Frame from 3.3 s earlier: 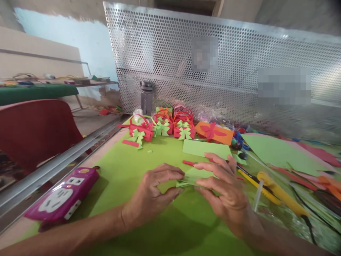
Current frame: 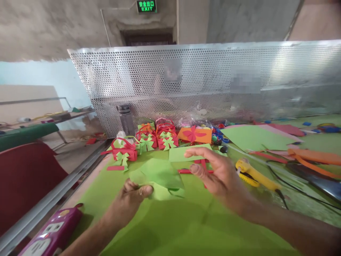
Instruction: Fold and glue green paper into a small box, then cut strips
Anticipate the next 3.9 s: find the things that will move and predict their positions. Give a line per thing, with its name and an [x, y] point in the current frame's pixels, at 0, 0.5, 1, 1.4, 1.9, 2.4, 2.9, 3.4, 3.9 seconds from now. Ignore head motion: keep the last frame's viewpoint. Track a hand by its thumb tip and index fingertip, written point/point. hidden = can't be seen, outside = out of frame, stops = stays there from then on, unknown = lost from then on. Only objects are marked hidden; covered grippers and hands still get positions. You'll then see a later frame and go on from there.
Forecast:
folded green paper box: hidden [161, 182] [168, 195] [167, 189] [163, 180] [164, 180] [167, 179] [165, 182] [166, 182]
right hand: [190, 166]/[187, 155] [187, 181]/[187, 182] [190, 184]/[181, 183] [188, 180]/[175, 177] [184, 173]/[186, 175] [186, 173]/[191, 181] [188, 175]/[189, 183] [182, 186]/[184, 198] [183, 207]/[165, 189]

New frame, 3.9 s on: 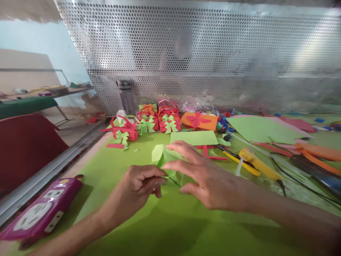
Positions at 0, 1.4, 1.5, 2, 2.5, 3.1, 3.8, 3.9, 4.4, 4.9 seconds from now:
folded green paper box: [166, 164] [176, 183] [176, 183] [189, 176] [190, 163] [183, 157] [184, 154] stops
left hand: [165, 180]/[166, 188] [165, 186]/[167, 187] [167, 184]/[166, 188] [177, 170]/[176, 171] [184, 166]/[180, 173] [176, 161]/[178, 166] [180, 173]/[183, 167] [181, 174]/[184, 168] [179, 169]/[179, 170] [176, 159]/[176, 168]
right hand: [182, 188]/[164, 169] [179, 174]/[172, 175] [177, 177]/[178, 181] [184, 162]/[181, 160] [192, 154]/[192, 149] [186, 152]/[206, 162] [190, 144]/[200, 163] [191, 143]/[201, 161] [186, 152]/[203, 161] [187, 150]/[195, 166]

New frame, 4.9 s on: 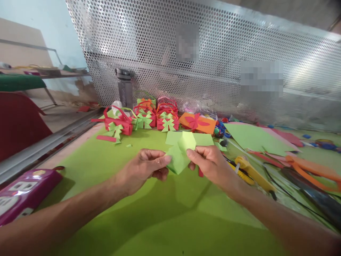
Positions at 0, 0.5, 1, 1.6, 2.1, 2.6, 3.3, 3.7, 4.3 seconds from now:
folded green paper box: [179, 154] [180, 153] [176, 149] [176, 147] [175, 147] [177, 148] [177, 148] [177, 153] [175, 158]
left hand: [172, 160]/[171, 169] [174, 170]/[179, 162] [175, 166]/[175, 171] [177, 167]/[179, 171] [178, 163]/[176, 175] [177, 166]/[176, 180] [178, 166]/[180, 172] [178, 169]/[178, 177] [175, 163]/[179, 169]
right hand: [185, 152]/[192, 169] [188, 150]/[194, 169] [183, 156]/[191, 171] [185, 166]/[183, 169] [184, 166]/[181, 173] [187, 168]/[183, 177] [186, 159]/[190, 159] [184, 155]/[192, 159] [183, 160]/[194, 167]

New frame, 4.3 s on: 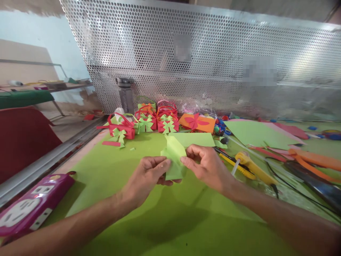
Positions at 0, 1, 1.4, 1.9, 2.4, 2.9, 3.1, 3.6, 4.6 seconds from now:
folded green paper box: [174, 157] [177, 154] [178, 151] [179, 152] [179, 155] [181, 149] [181, 149] [179, 153] [175, 153]
left hand: [174, 162]/[179, 167] [178, 162]/[181, 164] [175, 174]/[184, 155] [174, 168]/[177, 152] [175, 164]/[174, 144] [176, 165]/[170, 162] [176, 165]/[175, 164] stops
right hand: [182, 159]/[192, 165] [182, 161]/[188, 164] [182, 158]/[190, 162] [179, 160]/[184, 161] [176, 161]/[180, 162] [182, 153]/[184, 156] [183, 153]/[185, 157] [176, 161]/[182, 160] [175, 160]/[183, 163]

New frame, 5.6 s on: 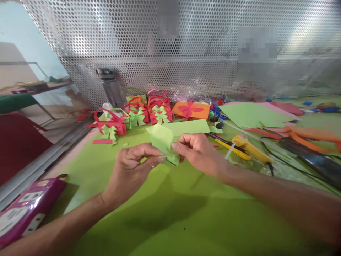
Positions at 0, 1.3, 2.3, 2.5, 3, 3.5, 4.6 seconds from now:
folded green paper box: [163, 144] [156, 140] stops
left hand: [162, 157]/[163, 160] [160, 155]/[164, 156] [157, 153]/[162, 158] [156, 155]/[163, 161] [159, 154]/[161, 157] [160, 155]/[160, 157] [162, 155]/[164, 159]
right hand: [170, 146]/[177, 155] [177, 151]/[175, 158] [179, 142]/[178, 144] [177, 146]/[177, 153] [179, 152]/[180, 158] [171, 160]/[178, 161] [165, 158]/[171, 156]

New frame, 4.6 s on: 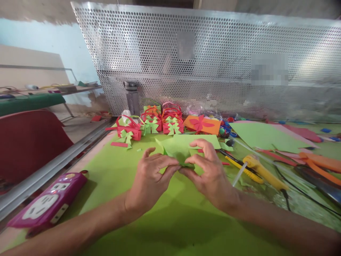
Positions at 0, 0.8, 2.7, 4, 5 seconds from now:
folded green paper box: [176, 150] [176, 147] [175, 158] [172, 162] [169, 173]
left hand: [178, 165]/[180, 169] [158, 157]/[151, 148] [161, 167]/[161, 168] [166, 170]/[163, 172] [173, 175]/[171, 176]
right hand: [181, 168]/[186, 167] [192, 160]/[193, 161] [190, 167]/[193, 164] [183, 169]/[183, 163] [177, 175]/[176, 157]

